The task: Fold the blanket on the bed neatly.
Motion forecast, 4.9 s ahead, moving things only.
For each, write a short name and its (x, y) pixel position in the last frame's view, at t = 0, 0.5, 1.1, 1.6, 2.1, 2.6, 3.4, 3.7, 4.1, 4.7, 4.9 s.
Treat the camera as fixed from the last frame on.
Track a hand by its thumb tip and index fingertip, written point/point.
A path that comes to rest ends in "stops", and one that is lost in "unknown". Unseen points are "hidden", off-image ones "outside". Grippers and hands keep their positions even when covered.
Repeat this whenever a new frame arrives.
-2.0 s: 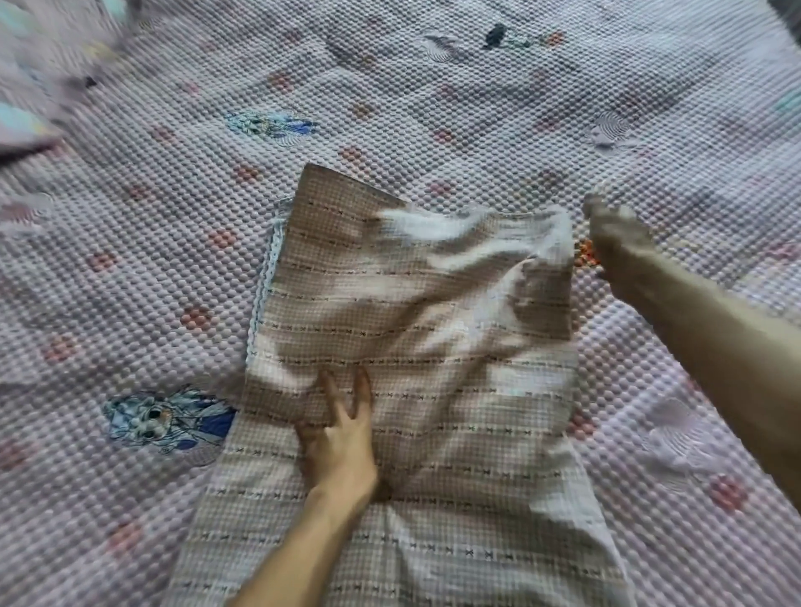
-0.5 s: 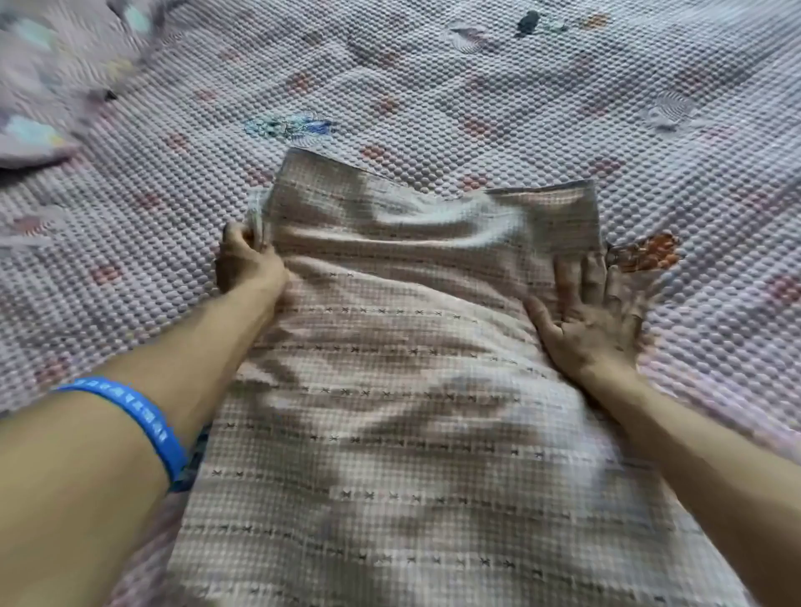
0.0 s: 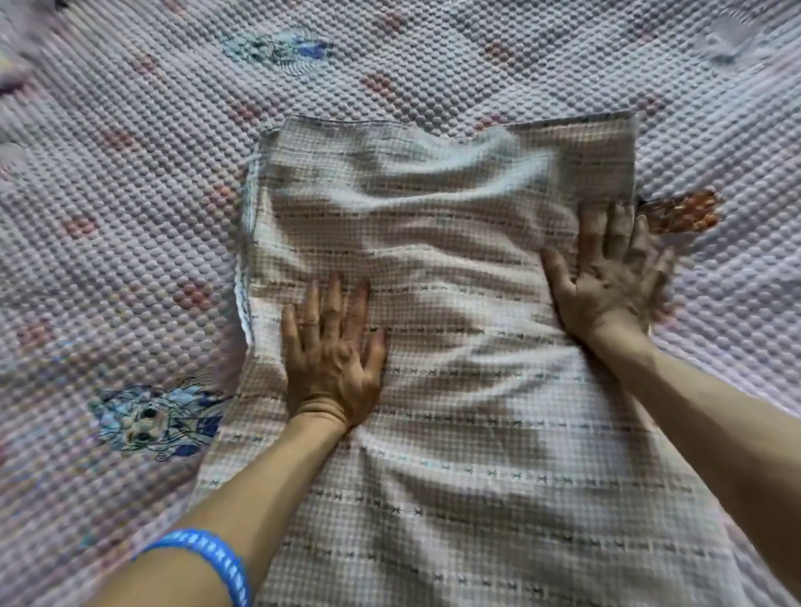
beige checked blanket: (451, 426) (462, 471) outside outside outside outside outside outside outside hidden hidden
left hand: (375, 333)/(354, 289) (377, 320)/(361, 271) outside outside outside unknown
right hand: (550, 243)/(595, 212) (523, 330)/(539, 273) outside outside outside unknown

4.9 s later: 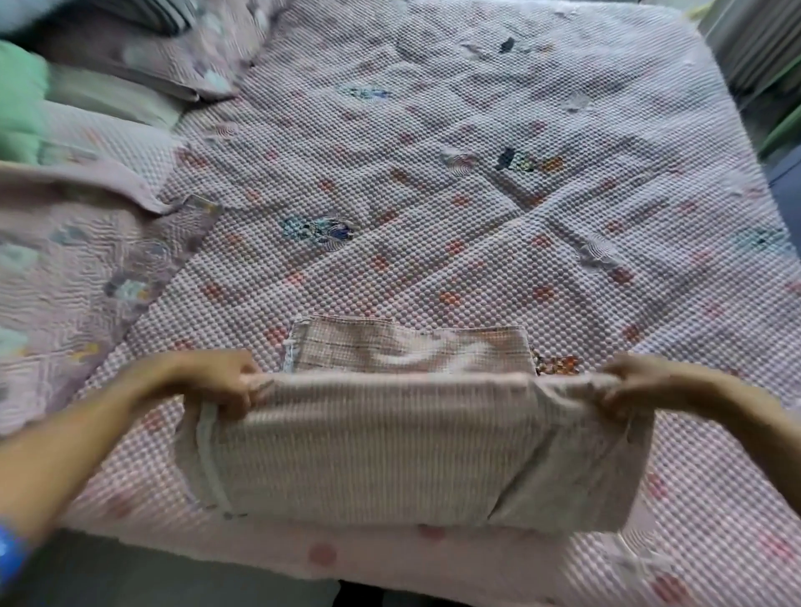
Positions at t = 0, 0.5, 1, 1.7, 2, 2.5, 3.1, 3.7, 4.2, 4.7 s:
beige checked blanket: (416, 432) (413, 356) (407, 342) (412, 345) (414, 344) (413, 347) (410, 344) (416, 341) (418, 348) (416, 365)
left hand: (241, 399)/(248, 394) (306, 354)/(276, 351) (285, 394)/(271, 419) (283, 397)/(272, 427) (276, 395)/(270, 417) (277, 400)/(274, 418) (265, 400)/(263, 424) (286, 420)/(282, 416) (283, 409)/(276, 412) (290, 364)/(266, 357)
right hand: (592, 400)/(597, 400) (519, 355)/(551, 355) (523, 394)/(538, 402) (529, 419)/(542, 421) (560, 417)/(558, 426) (511, 417)/(517, 427) (555, 430)/(560, 438) (564, 442)/(563, 446) (559, 416)/(566, 424) (533, 347)/(546, 348)

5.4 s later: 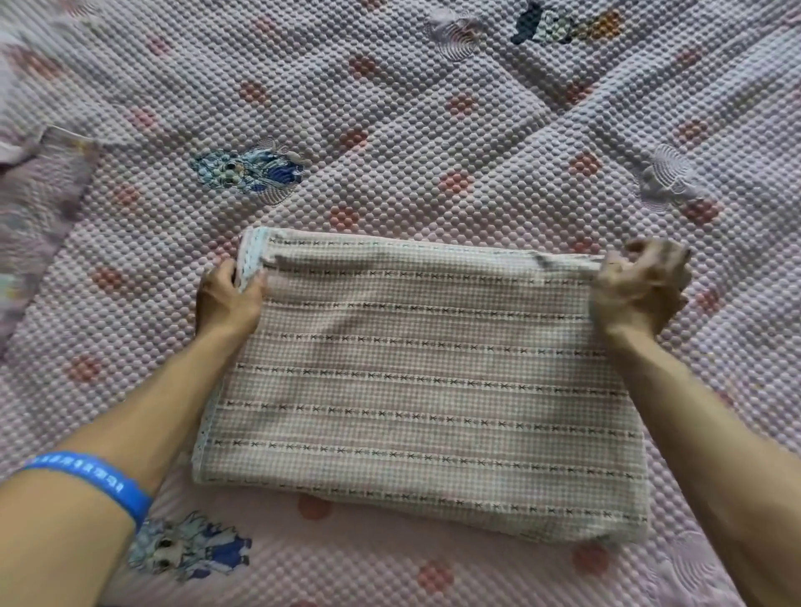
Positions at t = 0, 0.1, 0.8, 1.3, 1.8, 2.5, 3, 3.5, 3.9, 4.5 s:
beige checked blanket: (425, 382) (425, 380) (402, 380) (568, 530) (528, 467) (600, 510) outside outside (575, 427) (577, 472)
left hand: (261, 269)/(247, 269) (256, 259)/(234, 246) (417, 358)/(451, 303) (651, 374)/(660, 382) (709, 397)/(711, 399) (684, 505)/(688, 499) outside (669, 8)/outside (508, 594)/(544, 522) (610, 552)/(592, 538)
right hand: (596, 256)/(610, 248) (521, 284)/(536, 249) (564, 421)/(585, 406) (753, 591)/(731, 492) (714, 560)/(725, 557) outside outside outside outside/(625, 559) (660, 375)/(675, 397)

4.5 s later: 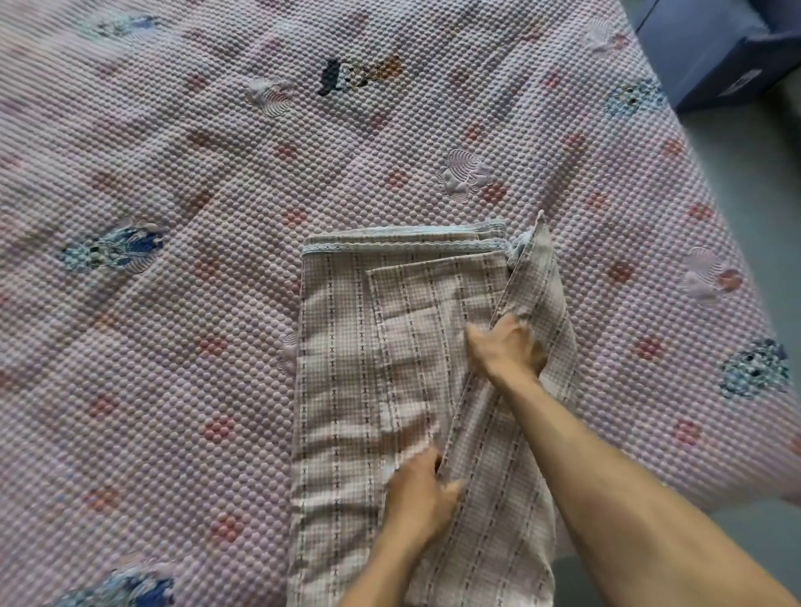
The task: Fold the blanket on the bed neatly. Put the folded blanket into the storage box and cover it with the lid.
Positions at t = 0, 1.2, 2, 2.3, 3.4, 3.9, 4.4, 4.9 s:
beige checked blanket: (432, 419) (413, 408) (414, 392) (412, 402) (402, 415) (407, 407) (405, 361) (404, 364)
left hand: (464, 474)/(452, 469) (418, 555)/(408, 560) (337, 517)/(306, 505) (324, 567)/(322, 567) (304, 399)/(298, 398) (290, 373)/(293, 384) (288, 318)/(271, 314) (382, 316)/(362, 277)
right hand: (476, 324)/(496, 338) (444, 407)/(459, 361) outside/(424, 525) (426, 600)/(444, 532) (474, 374)/(493, 370) (514, 341)/(522, 355) (500, 285)/(507, 302) (438, 320)/(470, 283)

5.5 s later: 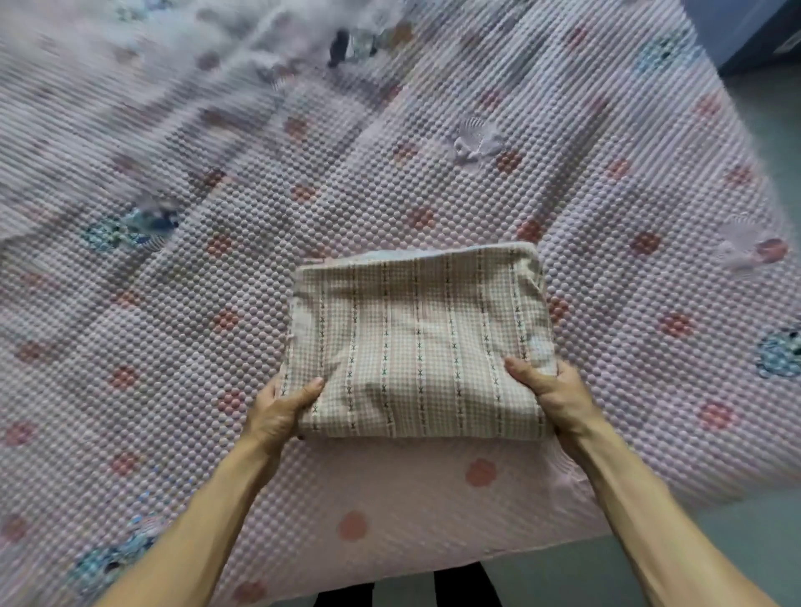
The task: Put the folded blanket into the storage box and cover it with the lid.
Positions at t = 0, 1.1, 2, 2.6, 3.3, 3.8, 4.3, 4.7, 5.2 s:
beige checked blanket: (419, 347) hidden outside outside outside outside outside stops

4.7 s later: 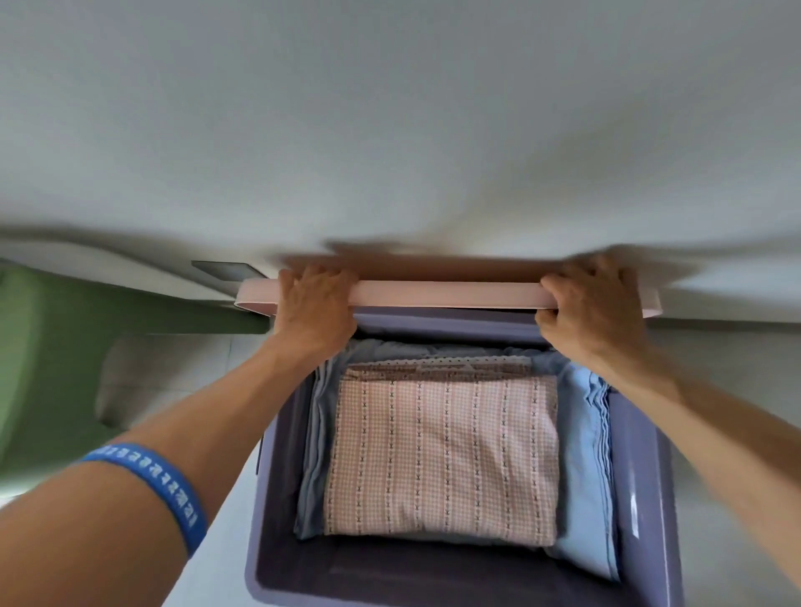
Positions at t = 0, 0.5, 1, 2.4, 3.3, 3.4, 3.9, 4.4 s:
pink storage box lid: (448, 295) (490, 348) (475, 453) (472, 466) (433, 468) (433, 468) (435, 457) (455, 459)
left hand: (336, 305)/(349, 278) (305, 377)/(331, 345) outside (281, 460)/(259, 457) (523, 499)/(532, 423) (599, 526)/(616, 440) (669, 560)/(656, 450) (565, 534)/(564, 449)
right hand: (558, 314)/(561, 302) (706, 424)/(676, 379) outside (407, 533)/(381, 439) (539, 504)/(552, 431) (612, 507)/(639, 442) (653, 510)/(671, 490) (681, 499)/(694, 510)

